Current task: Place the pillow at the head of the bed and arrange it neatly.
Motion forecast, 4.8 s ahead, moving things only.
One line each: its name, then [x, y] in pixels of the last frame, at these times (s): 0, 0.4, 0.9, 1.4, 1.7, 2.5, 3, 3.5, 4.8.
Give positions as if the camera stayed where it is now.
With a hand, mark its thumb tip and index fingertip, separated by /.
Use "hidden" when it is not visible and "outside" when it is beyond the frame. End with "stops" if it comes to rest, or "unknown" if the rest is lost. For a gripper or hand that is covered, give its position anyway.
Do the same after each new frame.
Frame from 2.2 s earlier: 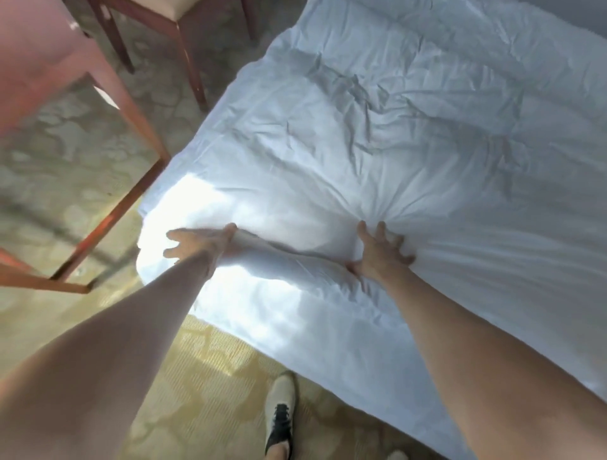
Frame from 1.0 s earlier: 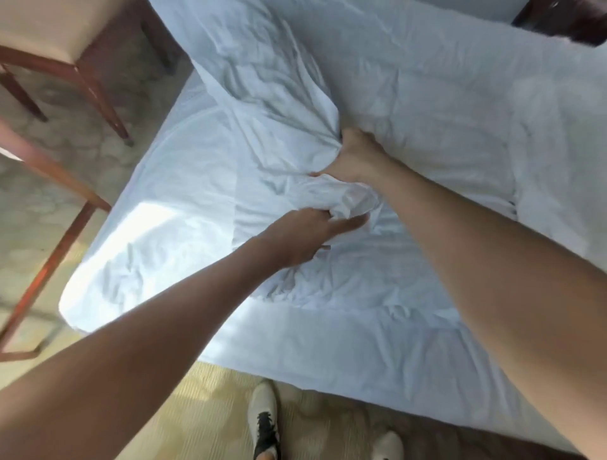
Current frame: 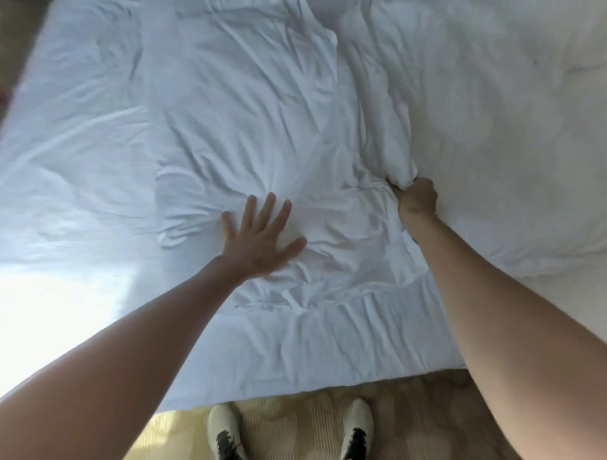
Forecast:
white duvet: [379, 142] [337, 143] [338, 161] [325, 138] [326, 144] [325, 121] [342, 109] [341, 116] [332, 143]
left hand: [303, 241]/[287, 200] [256, 258]/[257, 212] [251, 269]/[247, 201] [221, 186]/[212, 141] [233, 110]/[198, 65] [255, 142]/[232, 111] [283, 102]/[257, 60] [259, 103]/[240, 61] [249, 121]/[235, 108]
right hand: [384, 180]/[396, 184] [290, 215]/[301, 165] [334, 262]/[345, 201] [322, 189]/[335, 176] [282, 83]/[315, 65] [243, 65]/[275, 69] [330, 26]/[344, 34] [274, 77]/[287, 26] [281, 99]/[304, 84]

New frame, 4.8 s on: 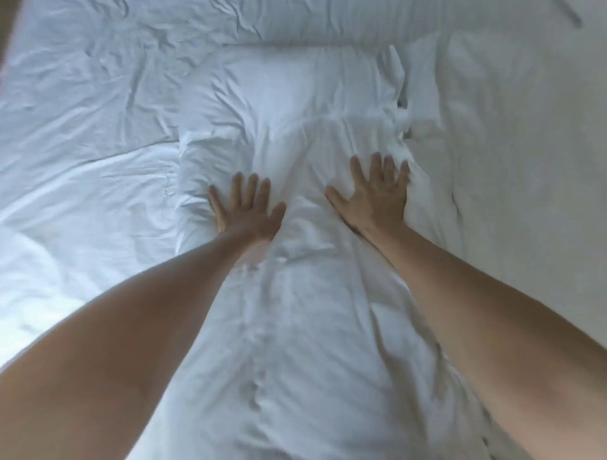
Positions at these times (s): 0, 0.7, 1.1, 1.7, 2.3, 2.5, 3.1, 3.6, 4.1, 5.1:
white duvet: [389, 247] [412, 272] [416, 275] [414, 280] [411, 293] [492, 321] hidden outside outside outside
left hand: [283, 205]/[264, 179] [309, 371]/[259, 313] [307, 439]/[262, 334] [250, 386]/[187, 317] [244, 388]/[220, 370] [298, 393]/[267, 361] unknown
right hand: [328, 186]/[357, 158] [338, 348]/[383, 286] [392, 456]/[381, 331] [387, 371]/[390, 315] [341, 405]/[372, 344] [411, 413]/[413, 346] outside outside outside outside

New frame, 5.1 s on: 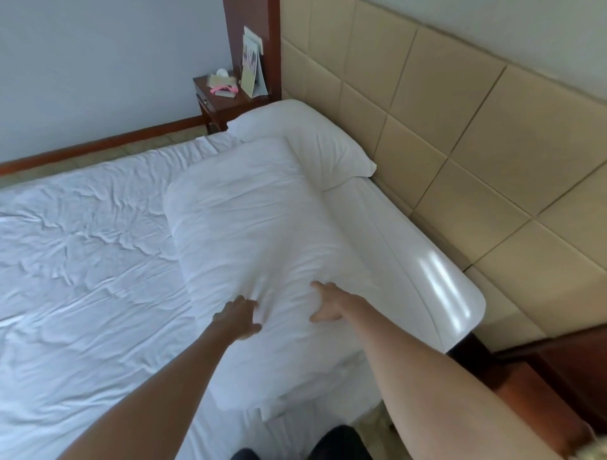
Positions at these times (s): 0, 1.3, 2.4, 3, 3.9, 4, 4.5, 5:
white duvet: [270, 266] [277, 252] [257, 235] [259, 244] [271, 261] [271, 257] [269, 261] [273, 268]
left hand: [260, 325]/[256, 301] [276, 282]/[252, 239] [250, 230]/[230, 201] [249, 229]/[233, 215] [288, 316]/[264, 299] [279, 307]/[257, 291] [230, 262]/[187, 274] [210, 268]/[192, 290]
right hand: [311, 320]/[315, 281] [290, 267]/[287, 222] [250, 216]/[258, 190] [255, 222]/[263, 205] [302, 299]/[309, 276] [305, 288]/[311, 265] [314, 227]/[331, 224] [322, 228]/[332, 252]

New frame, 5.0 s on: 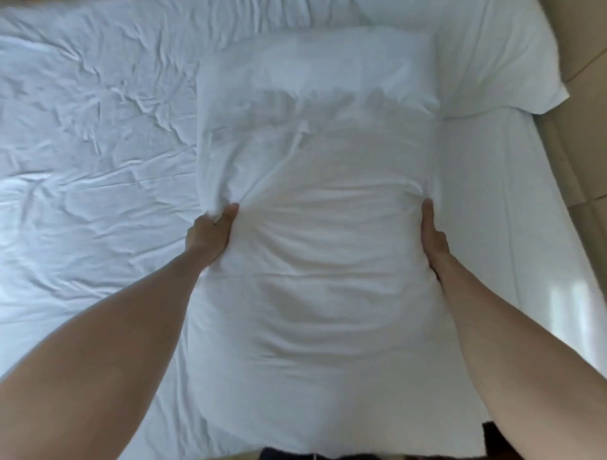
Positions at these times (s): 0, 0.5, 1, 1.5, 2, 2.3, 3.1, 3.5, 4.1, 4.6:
white duvet: [322, 232] [313, 337] [348, 348] outside [448, 227] stops
left hand: [234, 203]/[209, 220] [172, 312]/[170, 339] [149, 310]/[174, 349] [392, 210]/[402, 282] [562, 241]/[544, 250] [599, 227]/[567, 225] outside outside outside/[480, 1] [457, 35]/[414, 30]
right hand: [428, 198]/[422, 234] [481, 290]/[461, 321] outside/[554, 331] outside outside outside outside outside outside [489, 1]/outside

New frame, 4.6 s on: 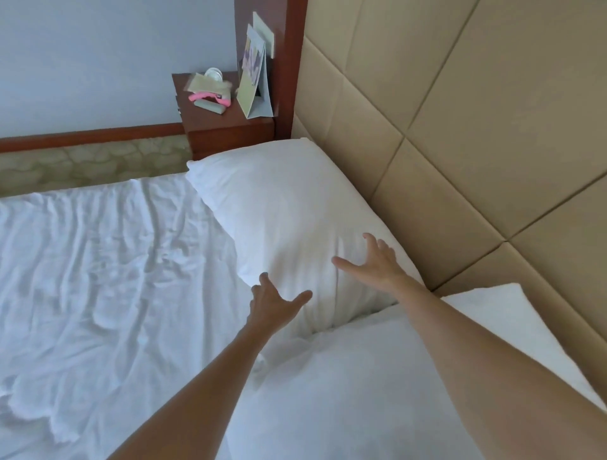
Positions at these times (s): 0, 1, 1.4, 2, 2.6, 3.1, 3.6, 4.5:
white pillow: [299, 232] [284, 257] outside hidden hidden hidden outside outside
left hand: [310, 293]/[264, 274] [227, 202]/[213, 224] [325, 344]/[268, 363] unknown
right hand: [333, 260]/[365, 234] [316, 162]/[326, 178] outside unknown

